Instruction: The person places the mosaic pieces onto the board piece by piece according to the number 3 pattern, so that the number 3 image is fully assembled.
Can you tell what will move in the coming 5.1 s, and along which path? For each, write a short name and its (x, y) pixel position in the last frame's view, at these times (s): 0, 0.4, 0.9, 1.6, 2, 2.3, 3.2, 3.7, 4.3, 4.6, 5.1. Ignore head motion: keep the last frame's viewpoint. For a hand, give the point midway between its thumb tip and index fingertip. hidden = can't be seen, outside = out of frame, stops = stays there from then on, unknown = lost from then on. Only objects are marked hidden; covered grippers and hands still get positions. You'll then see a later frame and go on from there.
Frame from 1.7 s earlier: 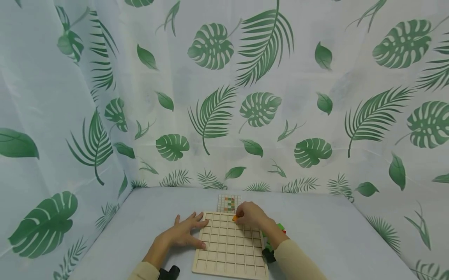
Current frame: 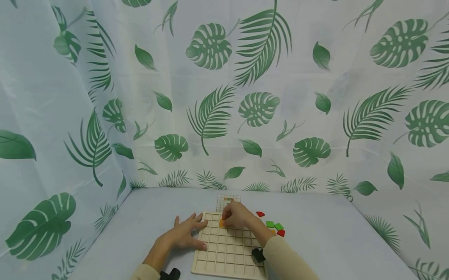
green square tile: (270, 224) (270, 224) (270, 224) (270, 224) (270, 224) (270, 224) (270, 224) (270, 223) (268, 212) (265, 206) (257, 206)
right hand: (230, 222) (230, 224) (229, 225) (250, 204) (264, 206) (269, 210) (277, 220) (277, 223) (274, 210) (271, 206) (262, 207)

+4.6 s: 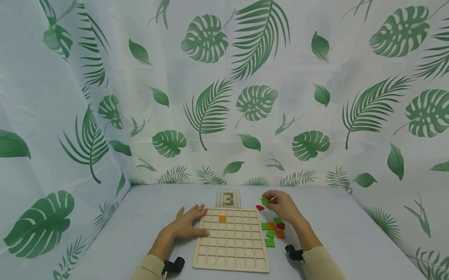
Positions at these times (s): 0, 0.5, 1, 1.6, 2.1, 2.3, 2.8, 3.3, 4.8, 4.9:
green square tile: (265, 201) (256, 201) (242, 207) (231, 210) (230, 217) stops
right hand: (271, 201) (261, 201) (248, 208) (238, 210) (235, 218) (236, 218) (236, 220) (236, 220) (238, 207) (240, 206)

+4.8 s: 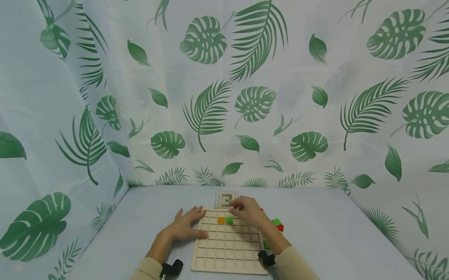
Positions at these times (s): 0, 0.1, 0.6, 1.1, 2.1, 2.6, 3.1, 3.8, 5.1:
red quarter-circle tile: hidden hidden hidden (258, 210) (258, 210) (259, 211) (261, 213) (262, 212) (245, 205)
right hand: (237, 208) (238, 207) (250, 202) (260, 202) (265, 208) (264, 210) (266, 214) (266, 212) (248, 205)

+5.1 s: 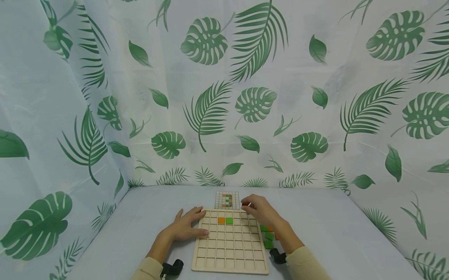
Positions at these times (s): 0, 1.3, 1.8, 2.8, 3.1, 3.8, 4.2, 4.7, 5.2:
red quarter-circle tile: (245, 205) (239, 218) (239, 220) stops
right hand: (248, 206) (242, 220) (243, 223) (242, 223) (243, 222) (248, 215) (253, 213) (263, 212) (267, 221)

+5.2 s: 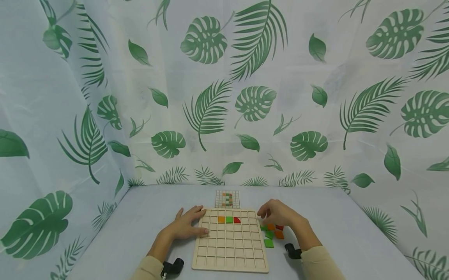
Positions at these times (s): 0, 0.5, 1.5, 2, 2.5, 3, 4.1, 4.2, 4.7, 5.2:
green square tile: (264, 227) (263, 227) (262, 225) (261, 220) (255, 216) (249, 215) (240, 220) (239, 221) (238, 225) (238, 226)
right hand: (267, 220) (269, 225) (269, 225) (266, 218) (261, 213) (255, 212) (246, 216) (245, 217) (244, 221) (244, 223)

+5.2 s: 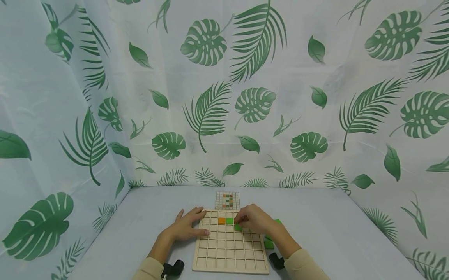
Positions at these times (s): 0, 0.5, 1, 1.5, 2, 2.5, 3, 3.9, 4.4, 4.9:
right hand: (244, 224) (243, 224) (244, 226) (244, 227) (244, 228) (243, 227) (244, 228) (257, 213) (265, 217) (271, 220)

